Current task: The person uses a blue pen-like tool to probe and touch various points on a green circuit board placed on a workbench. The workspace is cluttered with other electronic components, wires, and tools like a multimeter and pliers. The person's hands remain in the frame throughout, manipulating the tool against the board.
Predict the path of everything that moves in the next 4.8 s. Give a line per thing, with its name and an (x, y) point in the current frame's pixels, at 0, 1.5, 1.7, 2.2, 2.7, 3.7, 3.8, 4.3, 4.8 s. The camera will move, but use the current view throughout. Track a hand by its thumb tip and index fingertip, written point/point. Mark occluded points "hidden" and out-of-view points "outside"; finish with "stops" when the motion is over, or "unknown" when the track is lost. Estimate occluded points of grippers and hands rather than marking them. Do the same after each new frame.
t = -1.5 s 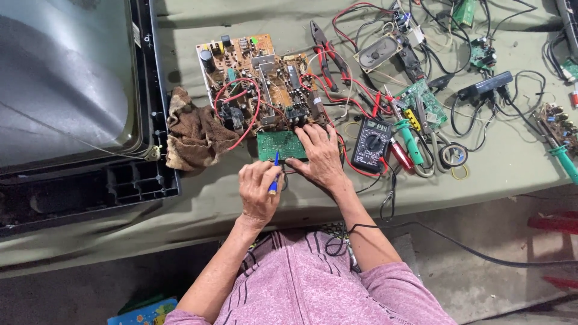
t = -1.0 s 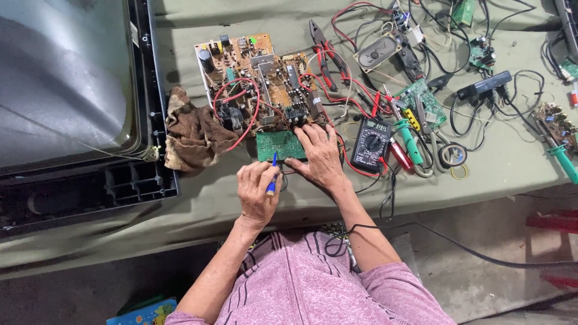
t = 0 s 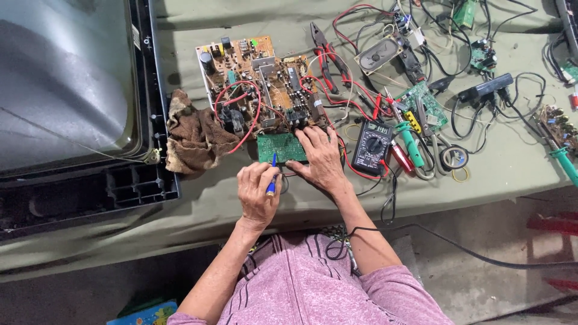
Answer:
blue pen-like tool: (273, 173) (278, 190) (278, 188) stops
left hand: (281, 172)/(279, 168) (284, 194)/(282, 187) (284, 191)/(282, 184) (285, 186)/(282, 181) stops
right hand: (285, 163)/(296, 130) (292, 178)/(303, 146) (291, 176)/(302, 144) (292, 174)/(305, 141) (295, 174)/(308, 143) (294, 171)/(308, 139) stops

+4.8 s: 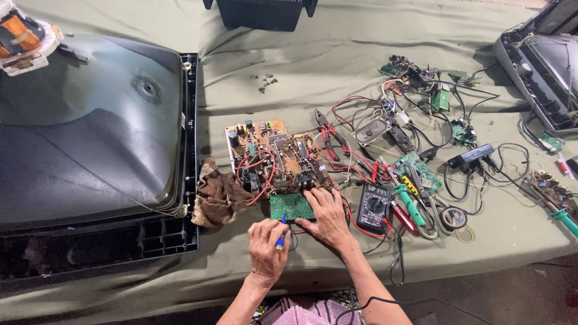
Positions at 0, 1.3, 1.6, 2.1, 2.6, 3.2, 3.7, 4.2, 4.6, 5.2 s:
blue pen-like tool: (283, 231) (271, 220) (273, 218) (273, 219) (274, 216) (273, 215) (275, 218) stops
left hand: (289, 231)/(285, 226) (279, 219)/(276, 215) (281, 217)/(277, 214) (280, 218)/(278, 215) (281, 215)/(278, 212) (281, 215)/(277, 211) (281, 216)/(279, 213) (283, 219)/(280, 215) stops

